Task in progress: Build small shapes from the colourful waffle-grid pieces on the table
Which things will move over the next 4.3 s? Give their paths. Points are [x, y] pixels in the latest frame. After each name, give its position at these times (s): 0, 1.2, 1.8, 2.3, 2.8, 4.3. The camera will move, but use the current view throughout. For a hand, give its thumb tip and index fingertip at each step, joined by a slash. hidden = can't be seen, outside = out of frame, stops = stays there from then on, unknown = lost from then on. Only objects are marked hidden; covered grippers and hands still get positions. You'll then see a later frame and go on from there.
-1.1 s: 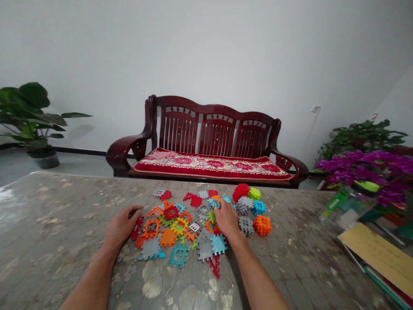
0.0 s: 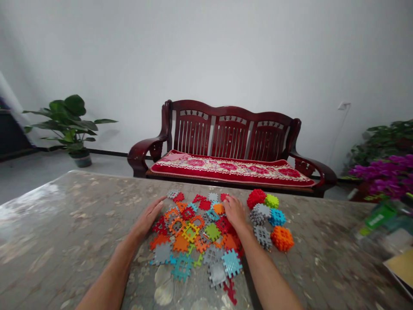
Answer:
small red waffle piece: hidden hidden hidden hidden [222, 232] [218, 240]
left hand: [164, 202]/[168, 197] [158, 219]/[159, 214] [155, 215]/[159, 212] [156, 214]/[159, 212] [156, 214]/[160, 212] [158, 213]/[162, 210]
right hand: [226, 202]/[225, 199] [232, 220]/[229, 215] [230, 224]/[226, 222] [233, 227]/[226, 222] [227, 234]/[224, 226] [229, 248]/[211, 233]

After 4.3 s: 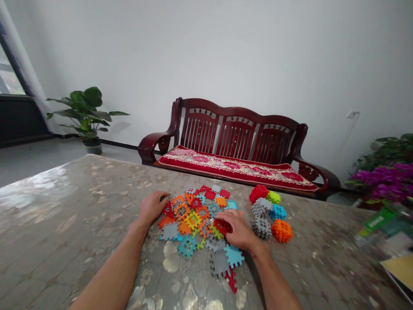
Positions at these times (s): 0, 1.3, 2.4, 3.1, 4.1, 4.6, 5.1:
small red waffle piece: [221, 226] [228, 217] [229, 213] [241, 196] [263, 188] stops
right hand: [230, 234]/[214, 218] [236, 219]/[228, 204] [232, 220]/[229, 200] [242, 202]/[246, 186] [261, 192]/[259, 182] [239, 224]/[229, 216] [236, 275]/[222, 240]

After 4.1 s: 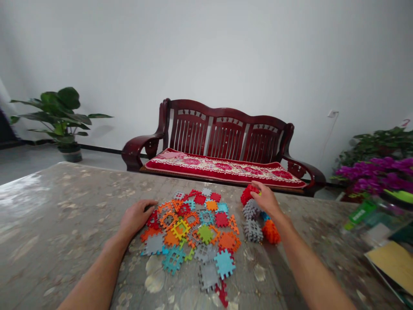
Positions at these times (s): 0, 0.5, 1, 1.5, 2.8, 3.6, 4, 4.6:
solid red square piece: [221, 220] [221, 220] [221, 220] [221, 220] [209, 225] [210, 217] [211, 221] [214, 223]
solid grey square piece: [208, 275] [208, 275] [208, 275] [206, 265] [198, 260] stops
red triangle piece: [221, 293] [221, 293] [221, 293] [215, 287] [211, 274] stops
left hand: [153, 207]/[156, 205] [153, 207]/[157, 204] [152, 208]/[156, 204] [152, 207]/[156, 204] [152, 207]/[157, 204] [152, 208]/[158, 205] [152, 208]/[158, 204] [163, 210]/[164, 205]
right hand: [252, 193]/[249, 183] [230, 229]/[220, 222] [227, 287]/[213, 249] [218, 278]/[214, 246] [215, 231]/[202, 222] [214, 210]/[213, 208] [218, 210]/[215, 204] [187, 211]/[183, 203]

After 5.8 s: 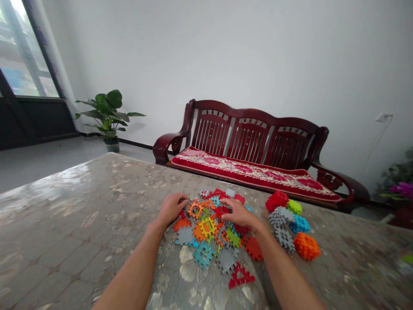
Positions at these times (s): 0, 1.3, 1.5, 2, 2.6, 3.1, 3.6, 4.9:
small red waffle piece: [222, 212] [281, 193] stops
solid red square piece: [242, 229] [242, 229] [242, 229] [242, 229] [247, 219] [248, 222] [247, 223] hidden
left hand: [187, 201]/[188, 202] [188, 201]/[188, 202] [187, 200]/[188, 202] [187, 201]/[188, 202] [188, 201]/[188, 202] [187, 200]/[188, 202] [187, 199]/[188, 202] [196, 196]/[194, 199]
right hand: [224, 218]/[219, 203] [280, 198]/[284, 184] [281, 198]/[284, 184] [250, 223]/[242, 208] [250, 228]/[241, 208] [252, 230]/[244, 211] [243, 221]/[238, 211] [243, 226]/[235, 223]

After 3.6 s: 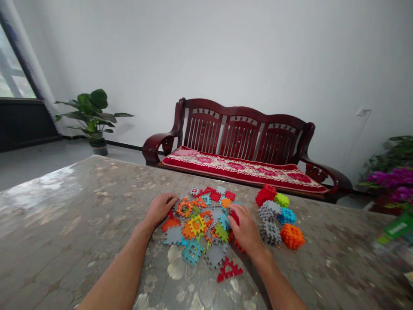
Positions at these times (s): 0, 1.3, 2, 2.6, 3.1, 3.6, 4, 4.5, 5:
grey lattice square piece: hidden hidden hidden hidden hidden [203, 215] [206, 203] [219, 216] [238, 208]
left hand: [177, 198]/[178, 201] [185, 194]/[183, 198] [174, 201]/[182, 196] [175, 203]/[182, 201] [196, 214]/[192, 215] [196, 214]/[192, 217] [202, 204]/[195, 208] [215, 216]/[208, 217] [193, 191]/[192, 197]
right hand: [232, 217]/[227, 207] [232, 221]/[224, 219] [235, 219]/[229, 214] [230, 218]/[228, 210] [235, 217]/[230, 211] [234, 220]/[227, 215] [231, 220]/[225, 213] [221, 226]/[221, 208] [238, 214]/[239, 198]

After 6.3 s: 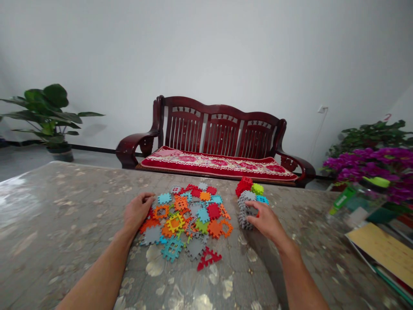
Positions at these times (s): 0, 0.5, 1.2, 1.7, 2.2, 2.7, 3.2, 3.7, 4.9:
solid grey square piece: [195, 248] [195, 248] [207, 233] [214, 224] [215, 225] [233, 209] [249, 209] stops
grey open-frame square piece: hidden hidden hidden [199, 238] [199, 238] [199, 238] [199, 238] [199, 238] [204, 220]
right hand: [249, 217]/[243, 204] [207, 246]/[199, 240] [194, 251]/[190, 246] [221, 218]/[217, 210] [216, 234]/[212, 215] [235, 216]/[234, 198] [249, 216]/[247, 199] [214, 231]/[206, 217] [211, 216]/[206, 217]

